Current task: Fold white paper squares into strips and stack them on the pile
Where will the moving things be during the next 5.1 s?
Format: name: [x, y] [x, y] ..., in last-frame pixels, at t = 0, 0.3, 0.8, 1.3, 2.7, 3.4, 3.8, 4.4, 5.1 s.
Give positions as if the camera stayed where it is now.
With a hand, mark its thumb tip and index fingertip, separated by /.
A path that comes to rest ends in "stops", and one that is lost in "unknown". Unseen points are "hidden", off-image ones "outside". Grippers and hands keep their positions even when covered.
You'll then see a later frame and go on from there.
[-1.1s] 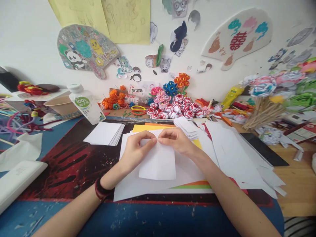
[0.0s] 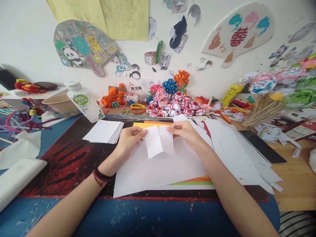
white paper square: [159, 141] [157, 134] [159, 131] [156, 127] [155, 133] [156, 133] stops
left hand: [149, 130]/[145, 135] [144, 125]/[143, 129] [148, 128]/[147, 132] [152, 132]/[150, 137] [151, 133]/[149, 138] [151, 134]/[148, 138] [151, 134]/[147, 140] [151, 135]/[148, 135] [150, 135]/[149, 138]
right hand: [167, 128]/[168, 130] [167, 126]/[163, 123] [167, 124]/[166, 126] [167, 124]/[163, 122] [161, 131]/[157, 138] [158, 135]/[168, 140] stops

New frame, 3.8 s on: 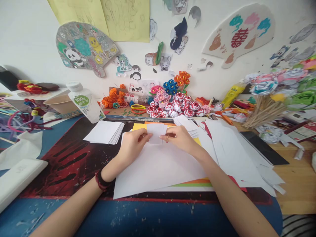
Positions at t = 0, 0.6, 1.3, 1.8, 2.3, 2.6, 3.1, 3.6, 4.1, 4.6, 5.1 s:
white paper square: [157, 134] [157, 135] [157, 136] [157, 134] [148, 123] [177, 106] [188, 123] [185, 122] stops
white paper square: hidden hidden hidden hidden hidden hidden [98, 132] [98, 132] [99, 131] [148, 132] [156, 141]
left hand: [151, 135]/[148, 141] [151, 136]/[148, 136] [151, 136]/[150, 139] [150, 134]/[148, 140] [144, 125]/[144, 132] [141, 123]/[143, 124] [130, 120]/[133, 121] [121, 126]/[113, 129] [117, 124]/[118, 128] [137, 120]/[139, 125] [155, 133]/[155, 133]
right hand: [159, 136]/[166, 143] [158, 137]/[167, 142] [158, 135]/[167, 142] [158, 137]/[163, 141] [163, 132]/[163, 133] [186, 119]/[186, 121] [195, 130]/[197, 131] [200, 121]/[202, 128] [169, 127]/[168, 131] [159, 132]/[159, 134] [159, 134]/[158, 136]

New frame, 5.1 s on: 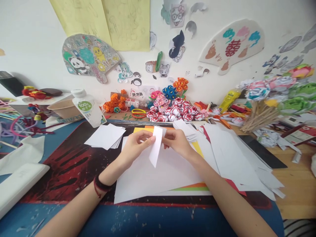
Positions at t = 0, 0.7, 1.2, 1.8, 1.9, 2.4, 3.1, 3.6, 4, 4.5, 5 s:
white paper square: [156, 145] [157, 144] [157, 147] [166, 152] [169, 148] [157, 140] [152, 137] [157, 135] [159, 133] [155, 141] [154, 143]
left hand: [155, 137]/[155, 137] [154, 137]/[156, 136] [156, 137]/[160, 139] [157, 139]/[167, 139] [155, 138]/[164, 135] [149, 131]/[154, 127] [149, 137]/[146, 135] [161, 148]/[155, 125] [165, 151]/[159, 125] [156, 138]/[156, 138] [156, 138]/[156, 139]
right hand: [159, 138]/[158, 140] [163, 136]/[155, 134] [162, 139]/[157, 131] [157, 140]/[157, 137] [157, 141]/[156, 138] [157, 141]/[157, 137] [157, 141]/[158, 147] [156, 143]/[153, 148] [157, 138]/[155, 144] [157, 139]/[157, 146] [160, 139]/[159, 140]

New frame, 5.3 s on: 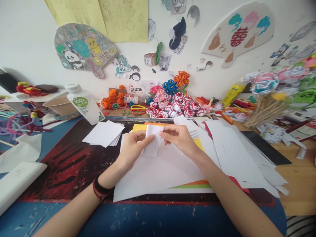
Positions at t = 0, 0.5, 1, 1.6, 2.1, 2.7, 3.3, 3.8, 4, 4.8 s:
white paper square: [154, 140] [153, 141] [153, 141] [154, 148] [156, 148] [156, 145] [161, 136] [163, 133] [162, 140] [160, 150]
left hand: [155, 135]/[156, 137] [155, 136]/[155, 138] [155, 136]/[155, 138] [151, 132]/[149, 136] [151, 133]/[151, 139] [153, 135]/[151, 143] [156, 137]/[155, 145] [153, 137]/[152, 144] [153, 141]/[152, 147] [153, 142]/[152, 149]
right hand: [161, 134]/[160, 135] [161, 133]/[161, 137] [161, 133]/[161, 138] [161, 136]/[161, 141] [163, 134]/[162, 140] [164, 132]/[164, 138] [171, 124]/[172, 130] [174, 123]/[171, 126] [166, 129]/[165, 128] [162, 135]/[162, 140]

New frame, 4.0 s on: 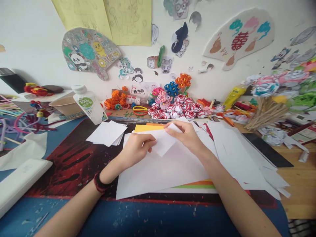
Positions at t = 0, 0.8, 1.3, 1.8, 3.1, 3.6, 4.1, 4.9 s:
white paper square: [164, 140] [162, 149] [175, 131] [160, 141] [146, 128] [159, 135] [158, 144] [161, 139]
left hand: [155, 141]/[154, 147] [155, 142]/[154, 148] [148, 135]/[148, 141] [153, 134]/[153, 139] [138, 124]/[140, 126] [154, 137]/[157, 132] [152, 140]/[153, 145] [148, 139]/[149, 143]
right hand: [168, 130]/[166, 129] [164, 135]/[164, 140] [181, 121]/[182, 125] [164, 137]/[164, 139] [172, 135]/[171, 139] [163, 131]/[159, 135] [164, 137]/[158, 140] [174, 132]/[166, 135]

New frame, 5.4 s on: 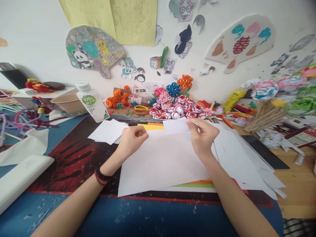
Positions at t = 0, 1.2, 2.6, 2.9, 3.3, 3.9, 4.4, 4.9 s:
white paper square: [177, 126] [167, 148] [162, 132] [162, 137] [160, 136] [162, 139] [162, 146] [163, 145]
left hand: [147, 134]/[147, 138] [159, 138]/[158, 144] [160, 138]/[158, 128] [153, 131]/[155, 131] [154, 130]/[150, 121] [159, 136]/[159, 139] [158, 139]/[159, 143] [158, 142]/[157, 147]
right hand: [185, 123]/[181, 124] [170, 141]/[170, 145] [169, 130]/[174, 136] [170, 131]/[177, 138] [167, 137]/[162, 135] [167, 132]/[168, 127] [165, 136]/[163, 139] [168, 137]/[164, 142]

